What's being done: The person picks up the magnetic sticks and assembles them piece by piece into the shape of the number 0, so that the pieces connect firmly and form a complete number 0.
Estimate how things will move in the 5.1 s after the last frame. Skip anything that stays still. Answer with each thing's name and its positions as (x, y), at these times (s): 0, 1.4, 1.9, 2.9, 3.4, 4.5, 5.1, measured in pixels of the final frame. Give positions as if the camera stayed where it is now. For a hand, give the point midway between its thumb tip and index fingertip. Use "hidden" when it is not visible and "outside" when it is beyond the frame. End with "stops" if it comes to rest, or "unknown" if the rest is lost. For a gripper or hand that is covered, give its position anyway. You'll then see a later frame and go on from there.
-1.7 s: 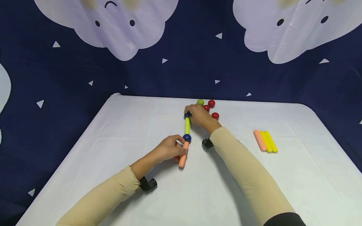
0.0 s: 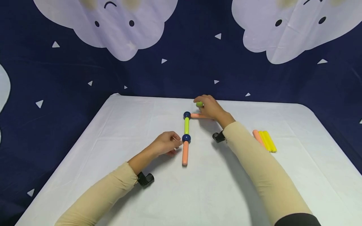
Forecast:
red magnetic ball: hidden (213, 105) (217, 106) (199, 159) (191, 171) (186, 169) (186, 169)
left hand: (182, 143) (189, 138) stops
right hand: (197, 106) (215, 105) (218, 104) (199, 161) (190, 173) (185, 171) (188, 169)

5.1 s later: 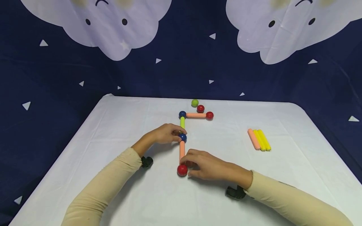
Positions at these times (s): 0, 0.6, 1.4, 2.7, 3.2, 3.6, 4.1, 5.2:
pink magnetic stick: (253, 139) (253, 139) (253, 138) (237, 144) (222, 153) (210, 160) (200, 167) (200, 169)
left hand: (185, 137) (184, 138) (177, 139) (183, 169) stops
right hand: (185, 170) (232, 144) (253, 138) (238, 144) (223, 154) (211, 160) (199, 168) (201, 152)

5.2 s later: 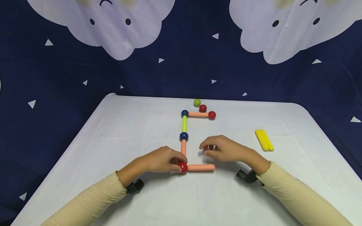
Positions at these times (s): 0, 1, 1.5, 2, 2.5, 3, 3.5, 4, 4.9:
red magnetic ball: (203, 109) (203, 109) (203, 108) (205, 106) (204, 108) (224, 142) (233, 166) (227, 167) (221, 169)
right hand: (203, 151) (208, 106) (204, 107) (205, 105) (203, 109) (222, 142) (233, 166) (226, 168) (220, 171)

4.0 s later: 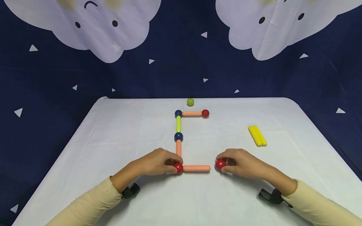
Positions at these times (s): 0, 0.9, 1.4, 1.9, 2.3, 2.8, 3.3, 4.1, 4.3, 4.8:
yellow magnetic stick: (255, 136) (255, 136) (255, 136) (255, 136) (254, 136) (249, 137) (247, 138) (238, 142) (235, 142) (221, 142)
left hand: (180, 169) (180, 170) (177, 161) (176, 137) (178, 135) stops
right hand: (220, 166) (214, 169) (216, 166) (245, 136) (255, 135) (250, 134) (247, 137) (235, 137) (231, 137) (220, 137)

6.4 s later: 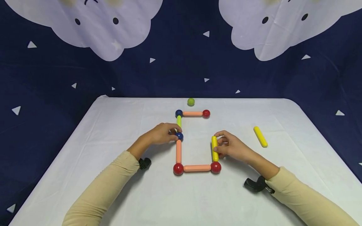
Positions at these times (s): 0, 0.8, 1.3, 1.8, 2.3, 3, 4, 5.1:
green magnetic ball: (191, 102) (191, 102) (191, 102) (191, 102) (191, 102) (192, 102) (192, 104) (208, 124)
right hand: (214, 144) (212, 145) (211, 145) (214, 120) (201, 104) (192, 102) (192, 102) (206, 126)

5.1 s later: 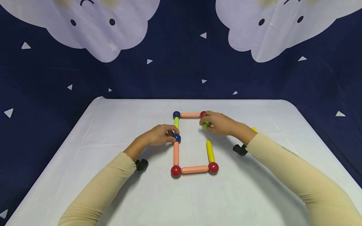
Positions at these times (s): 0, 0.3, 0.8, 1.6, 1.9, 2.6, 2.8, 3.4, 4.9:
green magnetic ball: (206, 125) (208, 134) stops
yellow magnetic stick: (255, 131) (255, 131) (255, 131) (255, 131) (255, 131) (255, 131) (255, 131) (258, 138) (245, 129)
right hand: (204, 128) (206, 137) (209, 143) (207, 137) (207, 137) (222, 131) (231, 128) (257, 131) (241, 122)

